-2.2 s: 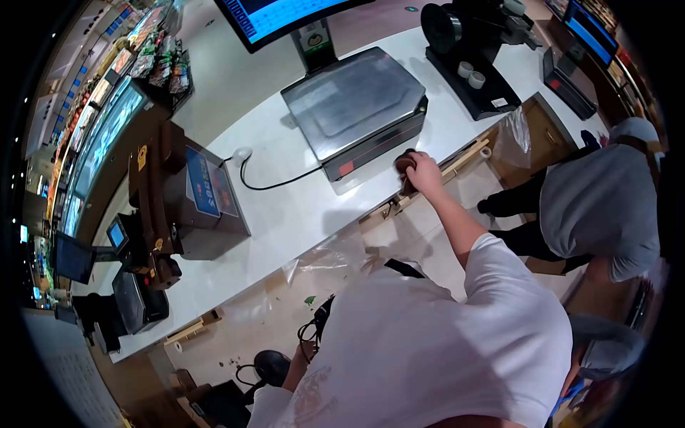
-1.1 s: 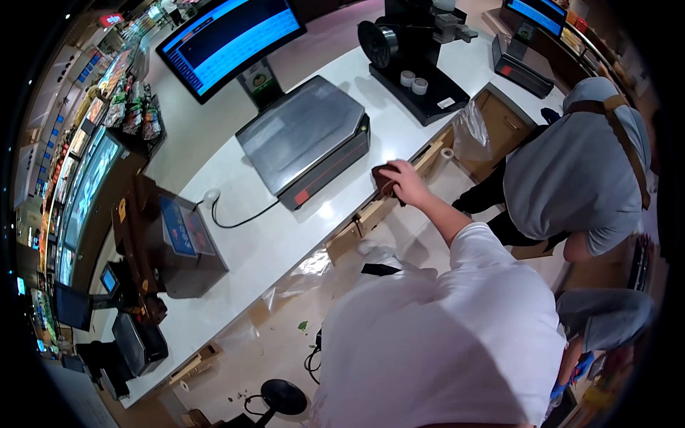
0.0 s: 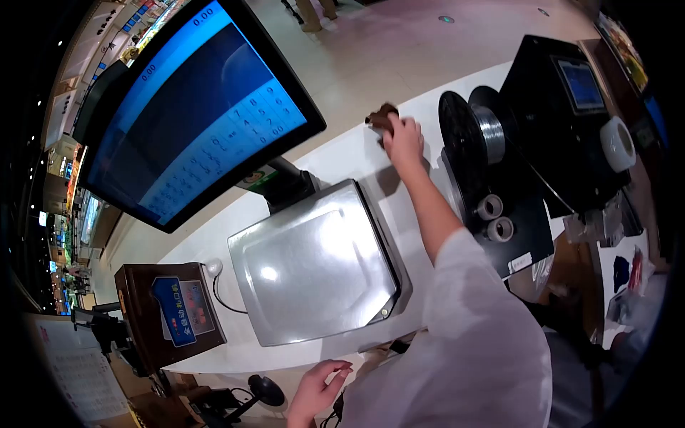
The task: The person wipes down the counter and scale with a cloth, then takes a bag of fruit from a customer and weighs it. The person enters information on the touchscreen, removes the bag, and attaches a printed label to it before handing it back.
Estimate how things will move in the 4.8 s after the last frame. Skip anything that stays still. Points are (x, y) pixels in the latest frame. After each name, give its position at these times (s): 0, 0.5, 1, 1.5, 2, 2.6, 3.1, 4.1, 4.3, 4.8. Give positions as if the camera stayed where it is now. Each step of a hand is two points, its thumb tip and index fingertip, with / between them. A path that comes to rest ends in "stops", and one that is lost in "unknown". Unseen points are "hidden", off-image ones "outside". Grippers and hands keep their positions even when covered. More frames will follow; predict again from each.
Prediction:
dark brown cloth: (383, 119) (364, 112) (424, 205) (380, 121) (437, 189) (417, 114) (407, 101) (366, 119) (344, 148) (354, 110)
left hand: (345, 370)/(347, 364) (345, 365)/(352, 364) (350, 346)/(356, 344) (351, 351)/(358, 352) (364, 360)/(368, 355) (346, 361)/(351, 361) (344, 363)/(348, 357) (350, 369)/(353, 364) stops
right hand: (386, 132)/(390, 118) (363, 115)/(367, 100) (420, 226)/(438, 201) (377, 136)/(388, 117) (416, 212)/(433, 192) (408, 126)/(428, 114) (393, 104)/(404, 92) (359, 124)/(357, 113) (350, 151)/(343, 143) (351, 129)/(347, 115)

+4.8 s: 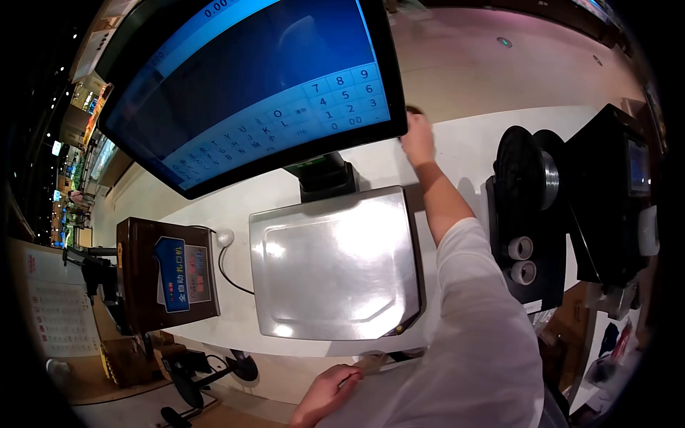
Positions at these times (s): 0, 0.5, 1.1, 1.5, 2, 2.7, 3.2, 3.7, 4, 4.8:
dark brown cloth: (413, 112) (466, 151) (464, 329) (446, 369) (410, 337) (379, 340) (371, 362) (271, 366) (222, 333) (231, 220)
left hand: (356, 377)/(361, 373) (350, 382)/(355, 377) (333, 427)/(338, 422) outside outside outside outside (240, 426)/(241, 422) (230, 395)/(228, 387) (241, 306)/(234, 289)
right hand: (405, 132)/(404, 116) (454, 160)/(463, 148) (447, 334)/(452, 329) (450, 361)/(460, 353) (408, 341)/(400, 333) (378, 342)/(389, 328) (371, 368)/(383, 355) (282, 373)/(273, 366) (231, 337)/(221, 325) (237, 231)/(230, 222)

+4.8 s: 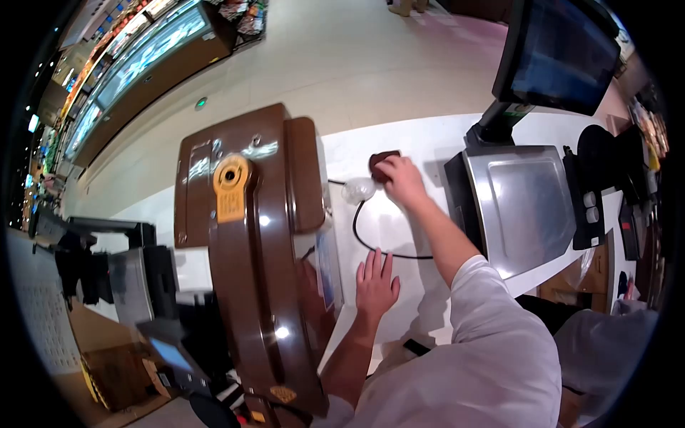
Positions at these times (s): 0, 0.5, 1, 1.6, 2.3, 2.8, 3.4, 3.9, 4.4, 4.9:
dark brown cloth: (382, 164) (402, 108) (332, 151) (355, 125) (593, 286) (562, 180) (551, 107) (519, 110) (522, 135) (525, 126)
left hand: (395, 278)/(389, 255) (394, 278)/(388, 255) (393, 277)/(387, 255) (393, 278)/(386, 256) (465, 305)/(465, 290) (587, 273)/(594, 254) (585, 245)/(586, 225) (584, 235)/(584, 215) (584, 240)/(583, 220) (589, 259)/(588, 237)
right hand: (389, 178)/(381, 166) (406, 112)/(403, 109) (350, 155)/(338, 148) (360, 130)/(358, 124) (594, 285)/(602, 281) (559, 190)/(564, 173) (549, 107)/(554, 102) (521, 110)/(519, 99) (522, 122)/(517, 114) (525, 125)/(527, 112)

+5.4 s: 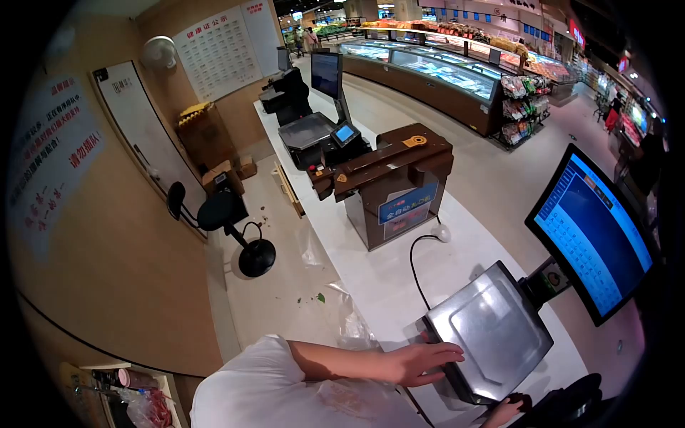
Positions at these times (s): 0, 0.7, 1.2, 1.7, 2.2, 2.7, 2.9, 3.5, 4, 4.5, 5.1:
dark brown cloth: (518, 402) (310, 333) (264, 253) (252, 177) (279, 173) (278, 147) (293, 127) (284, 129) (282, 126) (290, 127) (289, 128)
left hand: (438, 375)/(462, 358) (288, 315)/(307, 295) (235, 229)/(241, 232) (236, 182)/(237, 176) (255, 177)/(261, 173) (259, 144)/(263, 145) (267, 125)/(271, 124) (273, 123)/(276, 120) (271, 124)/(279, 113) (288, 122)/(288, 118) (268, 121)/(269, 113)
right hand: (507, 398)/(520, 400) (301, 334)/(309, 317) (272, 259)/(268, 259) (250, 178)/(256, 176) (272, 167)/(285, 164) (270, 139)/(280, 138) (285, 124)/(292, 118) (280, 125)/(282, 119) (275, 120)/(285, 118) (320, 94)/(330, 99) (422, 85)/(446, 95)

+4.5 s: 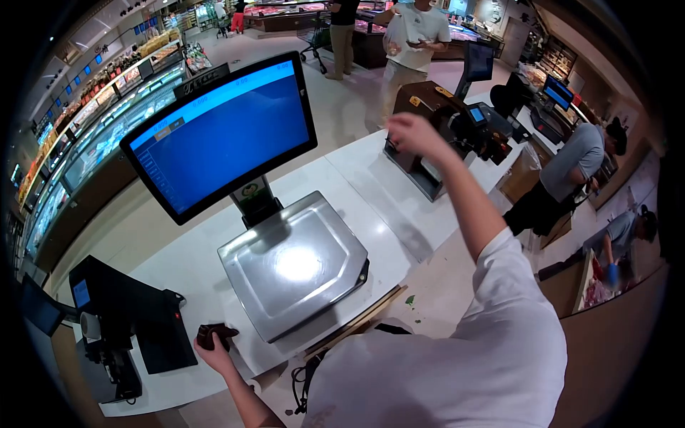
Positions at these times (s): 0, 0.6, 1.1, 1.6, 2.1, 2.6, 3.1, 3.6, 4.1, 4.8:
clear plastic bag of fruit: (386, 105) (386, 105) (374, 109) (366, 196) (295, 270) (291, 268) (291, 268) (300, 259) (306, 254) (353, 249)
white printed label: hidden hidden hidden hidden hidden hidden hidden (388, 267) (375, 272) (401, 255)
left hand: (213, 334)/(195, 335) (256, 361)/(230, 361) (270, 349)/(247, 347) (264, 314)/(248, 305) (250, 344)/(236, 337) (218, 305)/(205, 293) (186, 186)/(179, 182) (288, 266)/(258, 233) (244, 219)/(261, 232) (273, 215)/(298, 232)
right hand: (385, 126)/(386, 124) (367, 54)/(383, 52) (364, 69)/(353, 80) (353, 124)/(339, 135) (263, 235)/(256, 241) (284, 255)/(275, 226) (364, 240)/(362, 211) (391, 262)/(388, 259) (377, 276)/(376, 268) (407, 249)/(406, 247)

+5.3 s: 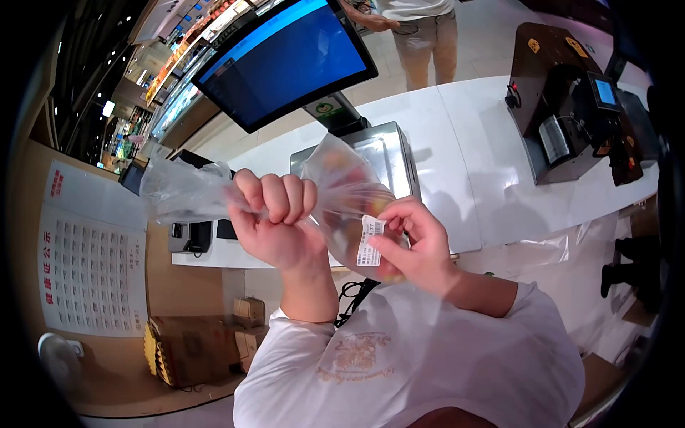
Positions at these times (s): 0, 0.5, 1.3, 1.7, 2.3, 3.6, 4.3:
clear plastic bag of fruit: (353, 209) (326, 227) (233, 257) (213, 258) (207, 256) (424, 119) (453, 86)
white printed label: (370, 241) (335, 263) hidden hidden hidden hidden hidden
left hand: (230, 185)/(253, 208) (186, 226)/(224, 228) (192, 234)/(196, 236) (177, 237)/(179, 240) (173, 226)/(174, 228) (260, 209)/(259, 217) (279, 236)/(263, 223)
right hand: (369, 244)/(380, 220) (343, 236)/(372, 150) (204, 249)/(207, 242) (192, 243)/(194, 241) (193, 235)/(196, 234) (402, 62)/(407, 59) (439, 29)/(451, 25)

